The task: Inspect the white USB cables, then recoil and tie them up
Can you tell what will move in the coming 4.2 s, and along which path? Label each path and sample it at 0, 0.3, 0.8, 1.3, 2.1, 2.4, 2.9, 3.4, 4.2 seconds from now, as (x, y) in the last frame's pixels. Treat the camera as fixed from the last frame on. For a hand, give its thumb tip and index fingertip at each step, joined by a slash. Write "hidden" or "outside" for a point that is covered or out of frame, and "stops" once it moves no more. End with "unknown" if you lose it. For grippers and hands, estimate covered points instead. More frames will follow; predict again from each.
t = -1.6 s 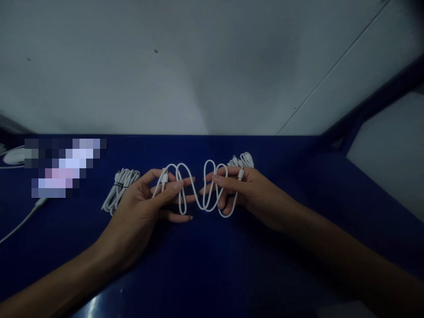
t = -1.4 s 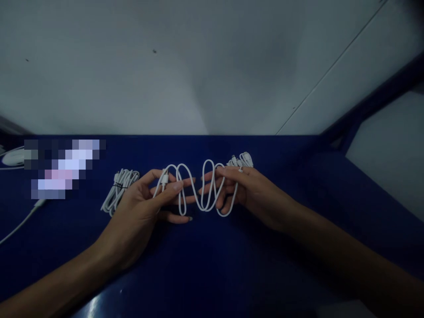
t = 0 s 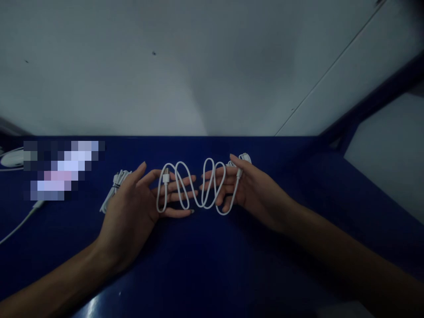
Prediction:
white USB cable: (199, 187) (198, 187) (197, 186) (198, 185) (197, 184) (197, 184) (196, 184) (197, 188) (192, 205)
left hand: (156, 163)/(174, 166) (154, 163)/(174, 165) (151, 163)/(171, 168) (148, 162)/(171, 165) (143, 162)/(167, 163) (142, 161)/(168, 162) (149, 164)/(169, 164) (170, 170)/(192, 169) (194, 192)/(212, 196)
right hand: (226, 153)/(205, 177) (229, 153)/(207, 179) (224, 162)/(207, 178) (227, 162)/(207, 174) (228, 160)/(207, 173) (230, 162)/(210, 171) (229, 160)/(209, 173) (225, 163)/(202, 181) (210, 188)/(200, 180)

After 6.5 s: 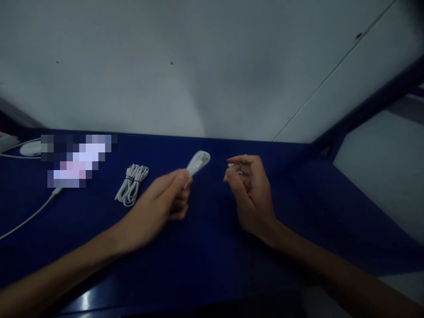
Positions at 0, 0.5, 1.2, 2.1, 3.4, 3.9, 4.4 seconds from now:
white USB cable: (191, 170) (180, 161) (191, 168) (204, 173) (209, 185) stops
black twist tie: hidden hidden (212, 160) (212, 166) (205, 187) (202, 189) (196, 191)
left hand: (196, 173)/(187, 196) (185, 161)/(175, 182) (193, 170)/(183, 194) (202, 179)/(196, 198) (201, 187)/(197, 211) (198, 186)/(197, 211) unknown
right hand: (223, 175)/(220, 169) (197, 217)/(194, 217) (217, 158)/(220, 160) (212, 182)/(212, 184) (210, 200)/(216, 198) (213, 197)/(219, 190) (209, 208)/(213, 216)

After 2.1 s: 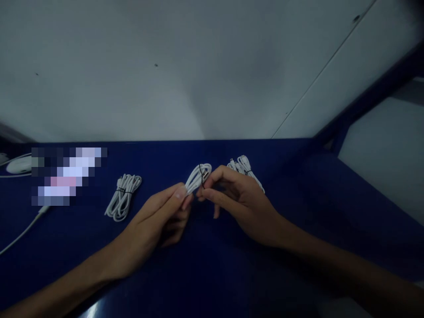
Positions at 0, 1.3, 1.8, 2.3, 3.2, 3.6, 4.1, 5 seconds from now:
white USB cable: (193, 183) (198, 198) (196, 200) (196, 201) (196, 194) (200, 198) (198, 196) (196, 190)
black twist tie: (201, 175) (193, 201) (191, 203) (184, 206) (188, 201) (193, 206) (191, 202) (189, 196)
left hand: (190, 190)/(186, 213) (189, 202)/(186, 229) (185, 201)/(187, 228) unknown
right hand: (201, 194)/(203, 195) (200, 216)/(206, 213) (204, 212)/(209, 203) (199, 226)/(204, 235) (193, 211)/(193, 207) (191, 219)/(191, 222) (191, 218)/(197, 224) (196, 201)/(197, 210)

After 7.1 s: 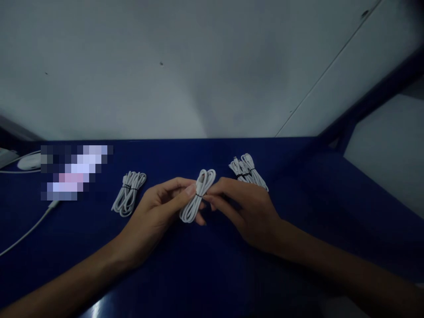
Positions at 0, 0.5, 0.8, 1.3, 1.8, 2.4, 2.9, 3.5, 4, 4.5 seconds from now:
white USB cable: (198, 195) (197, 199) (202, 193) (200, 190) (198, 205) (204, 207) (204, 203) (200, 202) (193, 207) (194, 212)
black twist tie: (199, 195) (199, 195) (203, 189) (207, 195) (206, 192) (217, 181) (207, 199) (210, 187) (205, 194) (193, 196)
left hand: (200, 186)/(210, 190) (197, 185)/(204, 172) (197, 198)/(207, 173) (202, 201)/(208, 194) (202, 204)/(207, 198) (197, 204)/(214, 196) (207, 199)/(202, 166) (202, 197)/(208, 174) (202, 201)/(211, 191) (198, 189)/(202, 190)
right hand: (206, 198)/(203, 206) (211, 200)/(202, 207) (211, 192)/(211, 203) (211, 198)/(208, 210) (207, 194)/(209, 195) (210, 195)/(213, 191) (211, 203)/(208, 204) (211, 189)/(206, 197) (206, 197)/(203, 212) (211, 186)/(207, 206)

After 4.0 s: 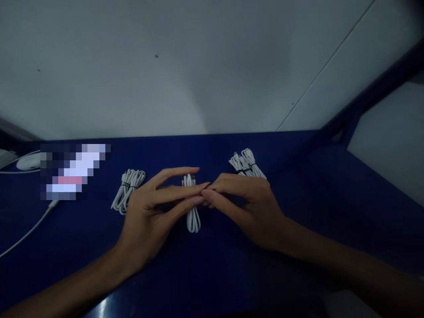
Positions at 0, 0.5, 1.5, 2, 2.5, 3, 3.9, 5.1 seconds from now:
white USB cable: (191, 203) (192, 208) (206, 186) (205, 189) (205, 189) (220, 191) (222, 204) (215, 203)
black twist tie: (204, 190) (191, 193) (204, 183) (204, 191) (205, 189) (209, 193) hidden (209, 196)
left hand: (201, 197)/(210, 187) (196, 185)/(200, 186) (194, 181)/(194, 185) (196, 190)/(198, 191) (196, 184)/(193, 188) (200, 192)/(202, 197) (208, 216)/(237, 209) (210, 199)/(210, 198)
right hand: (204, 193)/(202, 208) (209, 182)/(206, 203) (221, 171)/(215, 190) (215, 174)/(213, 195) (216, 174)/(214, 192) (214, 178)/(213, 190) (209, 183)/(205, 196) (209, 192)/(203, 185)

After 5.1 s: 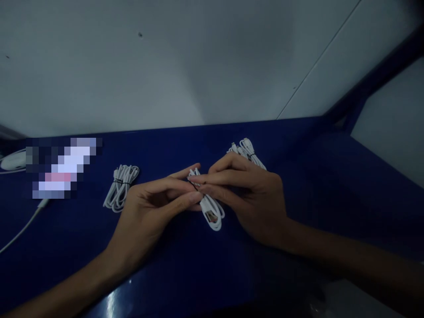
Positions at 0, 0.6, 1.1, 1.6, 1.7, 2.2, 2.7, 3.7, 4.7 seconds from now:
white USB cable: (206, 200) (207, 200) (192, 197) (188, 193) (188, 193) (189, 192) (187, 191) (194, 191) (195, 190)
black twist tie: (200, 192) (201, 192) (197, 188) (197, 187) (197, 187) (200, 183) (196, 185) stops
left hand: (202, 195)/(202, 194) (203, 193)/(215, 184) (198, 188)/(208, 189) (195, 183)/(202, 187) (194, 181)/(201, 184) (196, 183)/(200, 184) (197, 185)/(199, 187) (187, 203)/(184, 187) (185, 193)/(190, 169)
right hand: (199, 188)/(190, 181) (196, 188)/(195, 185) (198, 186)/(197, 187) (200, 181)/(199, 183) (200, 181)/(199, 182) (204, 180)/(203, 178) (201, 188)/(199, 186) (198, 182)/(203, 189) (196, 186)/(200, 192)

